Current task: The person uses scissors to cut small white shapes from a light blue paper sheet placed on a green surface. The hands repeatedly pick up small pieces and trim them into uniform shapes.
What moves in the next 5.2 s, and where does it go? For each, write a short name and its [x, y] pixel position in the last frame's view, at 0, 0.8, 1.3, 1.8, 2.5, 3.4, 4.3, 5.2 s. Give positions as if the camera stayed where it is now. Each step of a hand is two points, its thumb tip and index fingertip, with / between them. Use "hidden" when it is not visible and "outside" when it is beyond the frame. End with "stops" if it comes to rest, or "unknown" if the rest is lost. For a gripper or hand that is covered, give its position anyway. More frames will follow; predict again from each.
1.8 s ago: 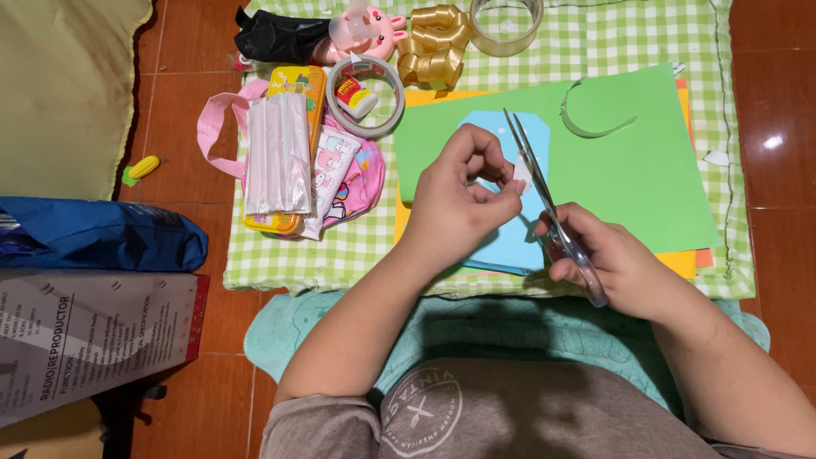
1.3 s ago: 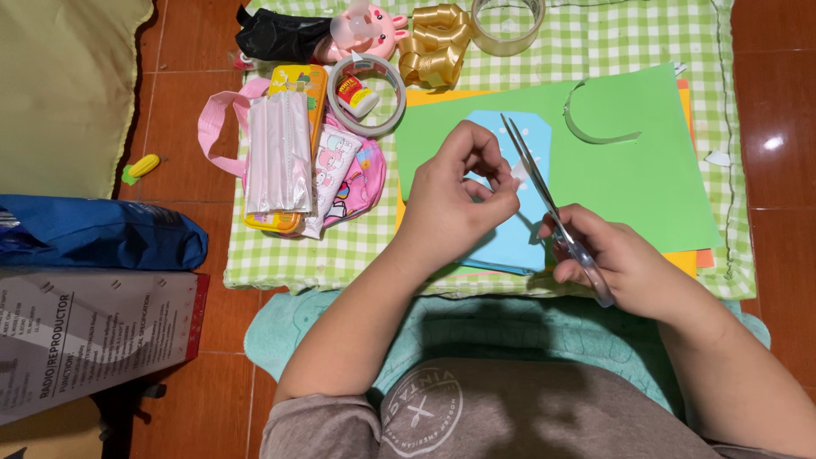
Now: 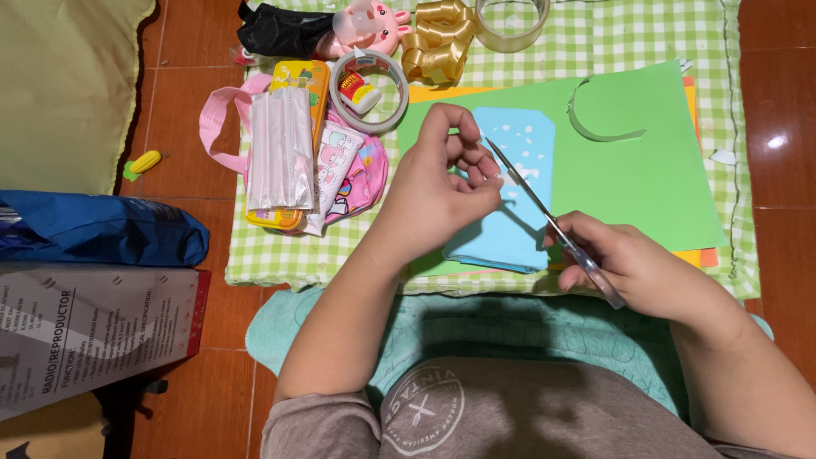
small white paper piece: [502, 176] [506, 165] [509, 169] [504, 166] [501, 170] [499, 172] [516, 148] [516, 170]
left hand: [500, 187]/[472, 139] [514, 173]/[471, 126] [517, 180]/[475, 129] [509, 178]/[468, 124] [503, 182]/[470, 123] [501, 182]/[472, 119] [515, 164]/[507, 162] [513, 187]/[509, 182]
right hand: [561, 281]/[551, 247] [546, 273]/[540, 237] [550, 276]/[541, 240] [556, 276]/[547, 241] [558, 278]/[550, 244] [569, 264]/[554, 242] [546, 261]/[544, 230] [561, 270]/[546, 246]

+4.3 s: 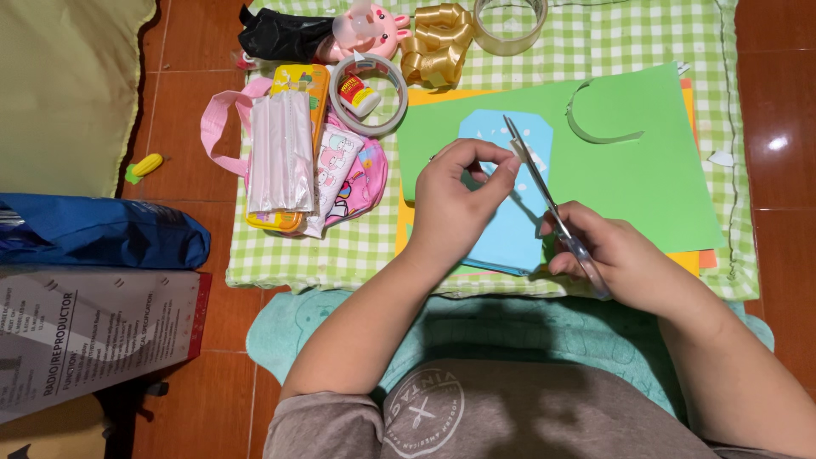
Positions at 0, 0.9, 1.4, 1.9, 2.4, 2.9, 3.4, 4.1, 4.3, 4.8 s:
small white paper piece: [516, 149] [516, 172] [515, 179] [519, 175] [523, 171] [521, 176] [522, 174] [526, 182] stops
left hand: [516, 166]/[507, 163] [513, 188]/[509, 183] [509, 192]/[510, 185] [505, 183]/[501, 179] [523, 187]/[512, 180] [514, 180]/[511, 178] [516, 184]/[516, 188] [525, 191]/[518, 189] [520, 190]/[516, 189] [513, 185]/[511, 184]
right hand: [547, 262]/[544, 232] [561, 271]/[546, 247] [564, 272]/[552, 246] [565, 270]/[554, 246] [563, 265]/[555, 239] [560, 277]/[554, 240] [561, 283]/[556, 241] [562, 278]/[551, 242] [566, 277]/[556, 243] [573, 272]/[559, 241]

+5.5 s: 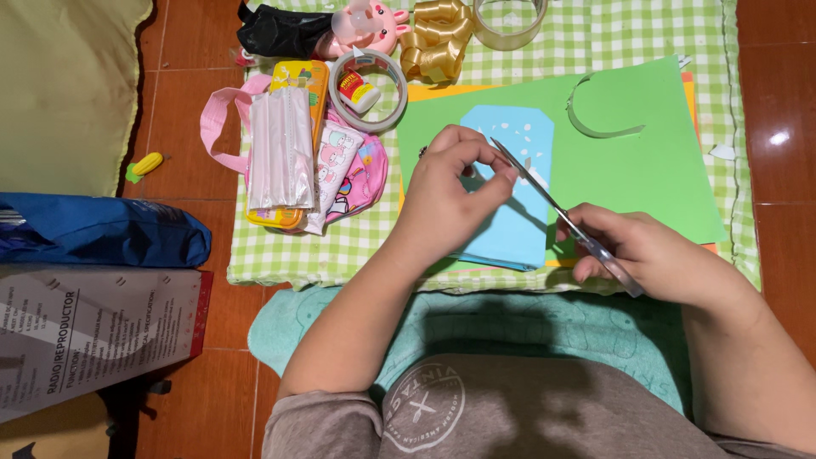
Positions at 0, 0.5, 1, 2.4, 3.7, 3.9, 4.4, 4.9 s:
metal scissors: [573, 227] [572, 226] [586, 204] [595, 193] [591, 195] [591, 197] [581, 191] [563, 196]
small white paper piece: hidden hidden [560, 153] [572, 141] [568, 147] [569, 148] [548, 153] [516, 165]
left hand: [510, 177]/[502, 172] [513, 183]/[507, 173] [488, 179]/[481, 170] [479, 196]/[469, 188] [480, 180]/[476, 172] [460, 209]/[484, 201] [469, 217]/[466, 210] [509, 169]/[505, 157]
right hand: [572, 274]/[562, 238] [568, 271]/[561, 236] [575, 247]/[580, 221] [588, 231]/[585, 208] [586, 236]/[584, 212] [587, 237]/[585, 212] [598, 226]/[592, 193] [571, 232]/[585, 194]

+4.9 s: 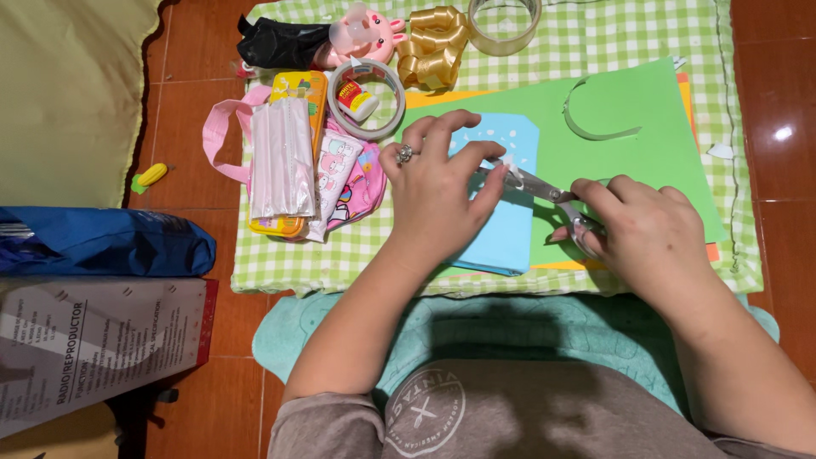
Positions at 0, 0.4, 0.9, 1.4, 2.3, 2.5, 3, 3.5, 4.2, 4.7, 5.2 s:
metal scissors: [558, 196] [562, 193] [592, 181] [590, 216] [553, 233] [552, 225] [558, 218] [560, 215] [565, 193] [561, 203] [561, 202]
small white paper piece: [510, 167] [508, 163] [468, 148] [478, 125] [488, 101] [497, 110] [515, 118] [515, 120] [436, 73] [472, 84] [494, 100]
left hand: [503, 171]/[499, 160] [505, 175]/[497, 167] [480, 154]/[459, 145] [464, 156]/[468, 126] [494, 197]/[477, 116] [499, 203]/[489, 120] [512, 215]/[507, 128] [515, 220]/[508, 133] [463, 152]/[424, 79] [468, 174]/[461, 95] [467, 173]/[481, 110]
right hand: [568, 232]/[580, 195] [565, 241]/[587, 183] [584, 235]/[606, 179] [591, 260]/[577, 228] [543, 270]/[535, 249] [540, 264]/[535, 244] [537, 252]/[534, 233] [538, 253]/[538, 234] [590, 236]/[591, 183] [586, 233]/[587, 194] [585, 233]/[586, 193]

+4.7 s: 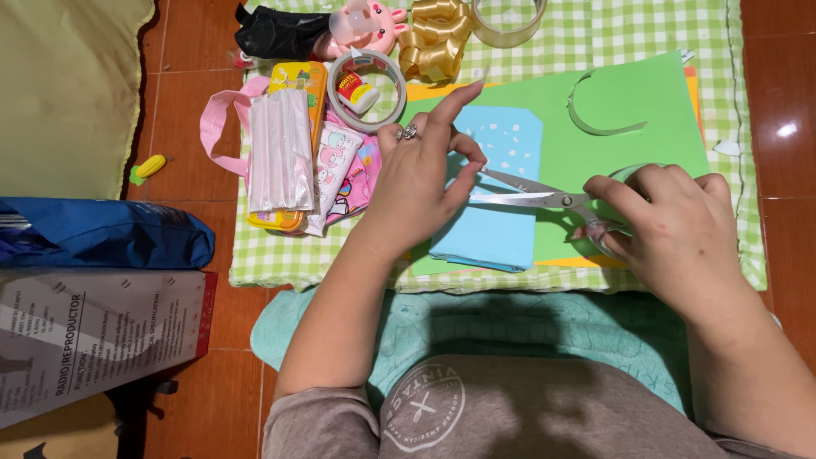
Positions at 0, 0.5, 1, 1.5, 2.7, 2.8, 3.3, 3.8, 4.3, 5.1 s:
metal scissors: [567, 200] [568, 199] [602, 176] [599, 180] [581, 212] [579, 214] [572, 218] stops
small white paper piece: [481, 77] [502, 94] [484, 97] [469, 101] [496, 124] [496, 124] [498, 126] [497, 127] [494, 133] [490, 134]
left hand: [474, 169]/[470, 88] [473, 168]/[490, 104] [449, 197]/[449, 104] [453, 194]/[464, 107] [454, 184]/[485, 128] [458, 182]/[485, 127] [467, 181]/[486, 132] [469, 181]/[487, 134] [470, 178]/[483, 132] [466, 185]/[479, 135]
right hand: [592, 231]/[595, 192] [591, 231]/[593, 190] [629, 217]/[632, 169] [616, 219]/[629, 173] [624, 248]/[610, 209] [620, 246]/[607, 208] [602, 256]/[596, 213] stops

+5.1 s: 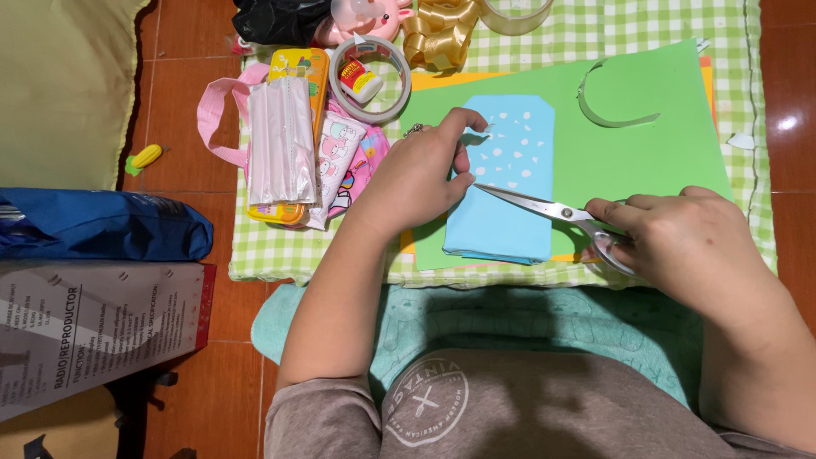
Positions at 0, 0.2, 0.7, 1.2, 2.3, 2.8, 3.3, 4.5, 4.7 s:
metal scissors: [569, 213] [572, 210] [601, 202] [627, 173] [607, 205] [603, 210] [604, 205] [591, 212] [591, 212]
small white paper piece: [490, 126] [491, 129] [492, 123] [494, 120] [507, 109] [505, 101] [510, 109] [497, 167] [500, 168]
left hand: [465, 179]/[479, 128] [466, 180]/[481, 130] [473, 180]/[481, 127] [478, 175]/[482, 122] [464, 149]/[485, 118] [459, 148]/[488, 109] [465, 153]/[491, 119] [500, 177]/[479, 129] [504, 177]/[482, 130]
right hand: [599, 248]/[595, 210] [602, 251]/[602, 206] [628, 251]/[634, 196] [650, 215]/[662, 169] [593, 250]/[586, 214] [596, 259]/[588, 222] [592, 254]/[588, 217] [597, 264]/[589, 220] [594, 262]/[588, 218]

